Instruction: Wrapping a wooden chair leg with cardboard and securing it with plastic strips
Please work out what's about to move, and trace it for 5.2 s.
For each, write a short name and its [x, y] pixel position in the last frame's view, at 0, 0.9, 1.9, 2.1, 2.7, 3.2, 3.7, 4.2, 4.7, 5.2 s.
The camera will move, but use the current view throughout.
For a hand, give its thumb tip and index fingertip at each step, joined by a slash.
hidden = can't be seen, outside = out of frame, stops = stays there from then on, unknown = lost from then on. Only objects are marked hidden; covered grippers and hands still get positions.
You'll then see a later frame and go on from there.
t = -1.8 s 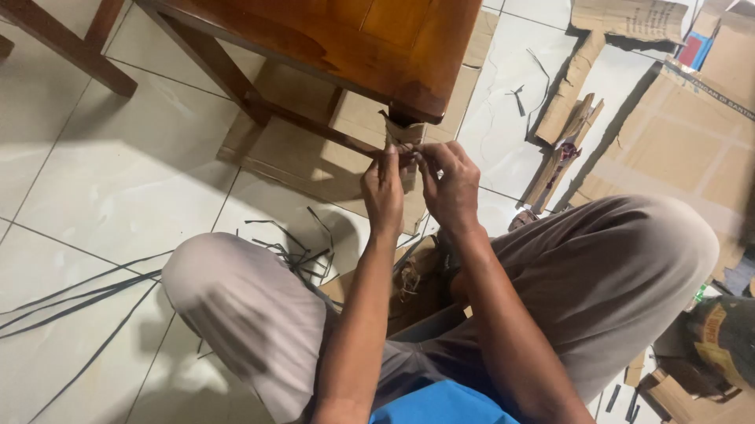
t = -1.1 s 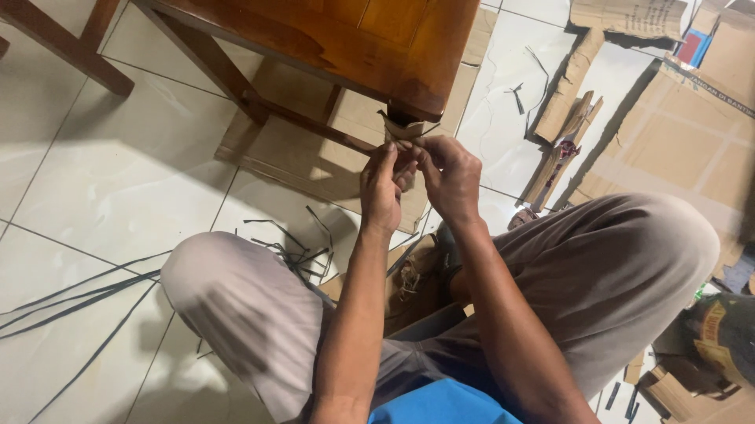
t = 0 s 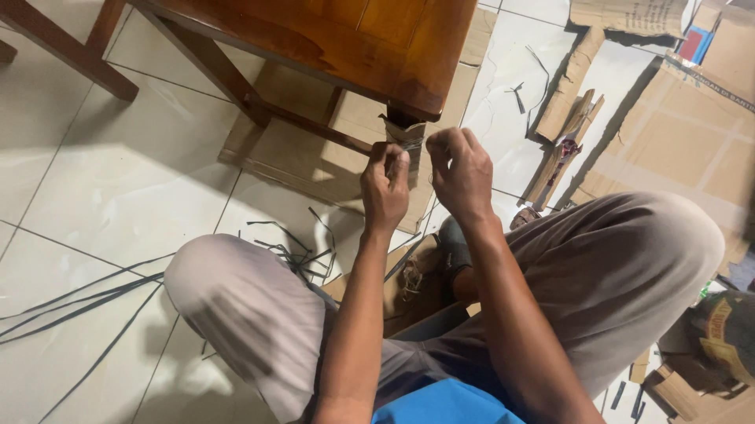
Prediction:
left hand: [403, 154]/[405, 158] [405, 161]/[415, 163] [388, 162]/[404, 154] [398, 163]/[413, 159] [406, 156]/[415, 153] [403, 149]/[413, 142] [405, 147]/[412, 145] stops
right hand: [432, 146]/[431, 143] [423, 138]/[425, 134] [424, 140]/[422, 144] [423, 140]/[418, 138] [406, 154]/[410, 142] [413, 150]/[410, 144] [414, 151]/[412, 146] [413, 145]/[420, 142] [410, 148]/[407, 143] [412, 144]/[421, 147]

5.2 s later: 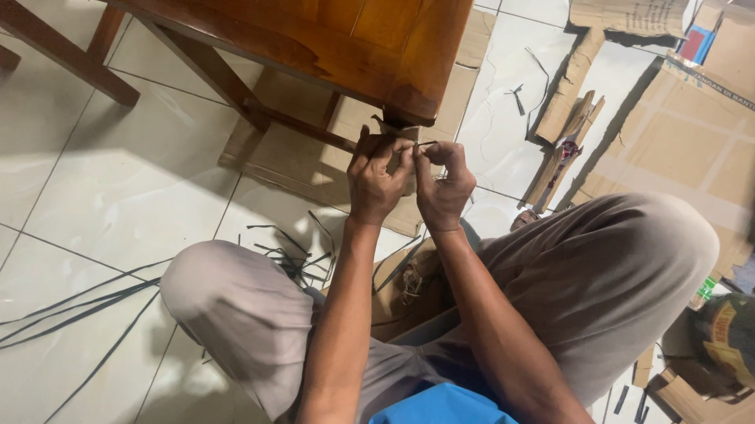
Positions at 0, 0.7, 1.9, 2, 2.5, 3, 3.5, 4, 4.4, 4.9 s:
left hand: [408, 147]/[412, 145] [407, 151]/[411, 147] [401, 148]/[400, 146] [400, 147]/[400, 146] [397, 146]/[399, 143] [393, 143]/[396, 142] [394, 142]/[396, 140] [394, 139]/[395, 140] [389, 161]/[374, 141] [385, 176]/[389, 158]
right hand: [417, 147]/[427, 150] [415, 150]/[415, 141] [406, 155]/[407, 146] [410, 154]/[412, 143] [426, 149]/[436, 141] [427, 154]/[439, 153] [413, 169]/[418, 159] [407, 173]/[406, 169] [414, 183]/[419, 172] [405, 206]/[410, 177]

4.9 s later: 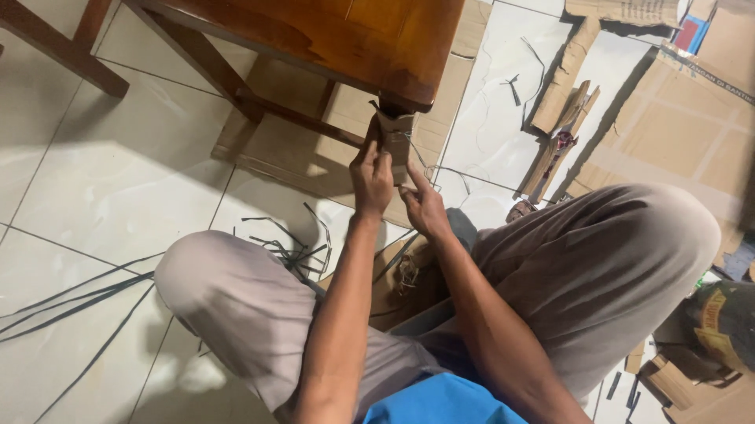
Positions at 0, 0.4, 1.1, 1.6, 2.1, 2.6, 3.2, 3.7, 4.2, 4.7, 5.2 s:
thin dark plastic strip: hidden hidden hidden [397, 220] [344, 239] [312, 262] [294, 254] [293, 255] [299, 254] [296, 255] [329, 218]
left hand: [383, 162]/[387, 143] [364, 152]/[362, 122] [374, 207]/[381, 203] [389, 221]/[394, 220] [323, 237]/[326, 239] [296, 261]/[294, 258] [274, 253]/[266, 256] [286, 254]/[281, 257] [288, 255]/[288, 252] [264, 252]/[266, 253] [335, 229]/[331, 225]
right hand: [403, 193]/[408, 163] [418, 185]/[415, 169] [401, 249]/[399, 246] [383, 273]/[385, 263] [357, 247]/[352, 246] [325, 264]/[319, 265] [317, 250]/[312, 250] [303, 259]/[298, 254] [312, 253]/[310, 252] [313, 249]/[316, 250] [321, 205]/[325, 205]

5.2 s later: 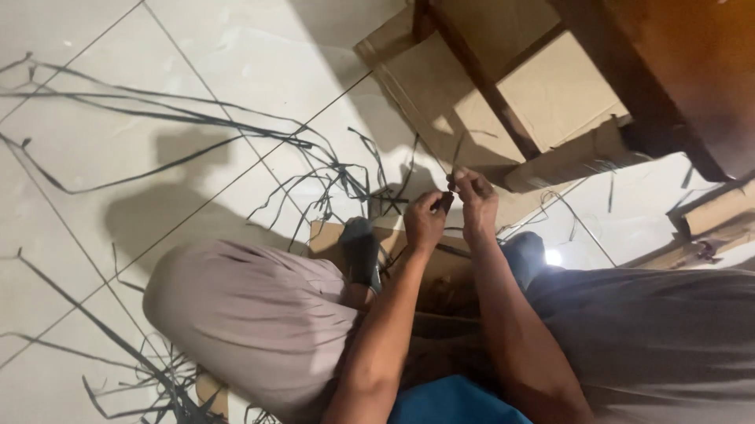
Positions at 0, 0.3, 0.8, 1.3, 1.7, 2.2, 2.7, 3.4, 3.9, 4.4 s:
thin dark plastic strip: [452, 188] [478, 194] [575, 198] [564, 192] [554, 186] [541, 179] [533, 162] [546, 179] [524, 183] [515, 199]
left hand: [448, 201]/[448, 196] [461, 217]/[472, 217] [549, 197]/[536, 162] [602, 181]/[575, 135] [592, 183]/[579, 146] [541, 170]/[571, 137] [536, 148]/[531, 148] [535, 172]/[532, 174] [527, 169]/[528, 166] [512, 192]/[517, 183]
right hand: [457, 173]/[457, 174] [488, 180]/[487, 180] [579, 202]/[574, 207] [555, 180]/[578, 168] [551, 176]/[570, 164] [549, 176]/[572, 159] [544, 172]/[572, 154] [570, 182]/[579, 168] [549, 172]/[578, 172] [552, 176]/[580, 173]

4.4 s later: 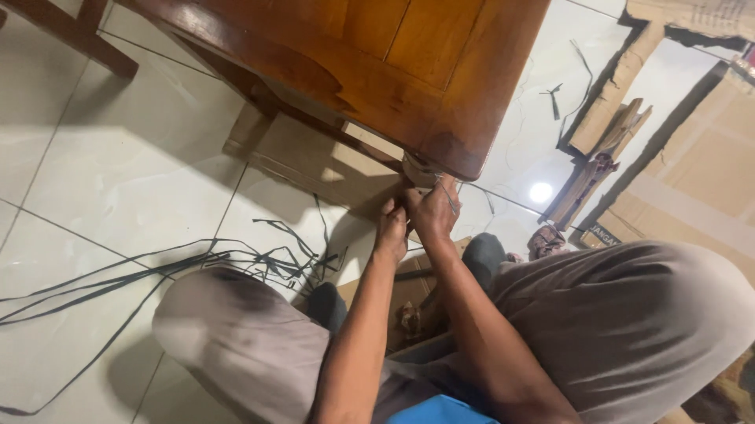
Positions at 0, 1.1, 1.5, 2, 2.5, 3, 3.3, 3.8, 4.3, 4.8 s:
thin dark plastic strip: [405, 214] [427, 197] [427, 199] [426, 195] [420, 193] [420, 194] [419, 196] [422, 197] [428, 196] [428, 197]
left hand: [406, 204]/[408, 193] [422, 189]/[417, 191] [428, 191]/[424, 195] [428, 192]/[424, 192] [422, 196]/[422, 193] [422, 194]/[424, 189] [424, 195]/[422, 193] [420, 191]/[419, 195] [426, 193]/[428, 200] [425, 194]/[424, 199]
right hand: [413, 188]/[435, 174] [430, 203]/[426, 199] [424, 210]/[419, 209] [427, 200]/[425, 205] [428, 202]/[423, 209] [428, 197]/[424, 206] [427, 203]/[424, 212] [432, 205]/[428, 217] [440, 201]/[438, 216] [436, 194]/[440, 192]

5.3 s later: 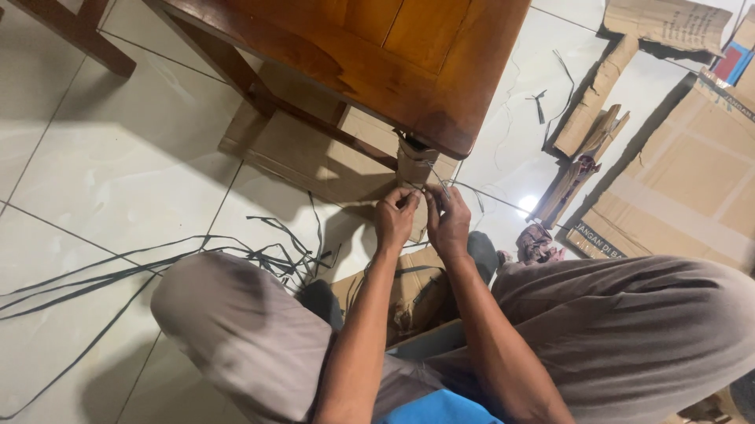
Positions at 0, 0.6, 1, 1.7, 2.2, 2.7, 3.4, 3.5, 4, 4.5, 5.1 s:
right hand: [427, 192]/[424, 187] [422, 194]/[421, 191] [424, 190]/[424, 190] [425, 190]/[426, 187] [428, 195]/[420, 189] [428, 195]/[423, 190] [435, 188]/[435, 181] [436, 185]/[435, 180] [437, 174]/[439, 176] [434, 185]/[436, 182] [430, 203]/[423, 196]

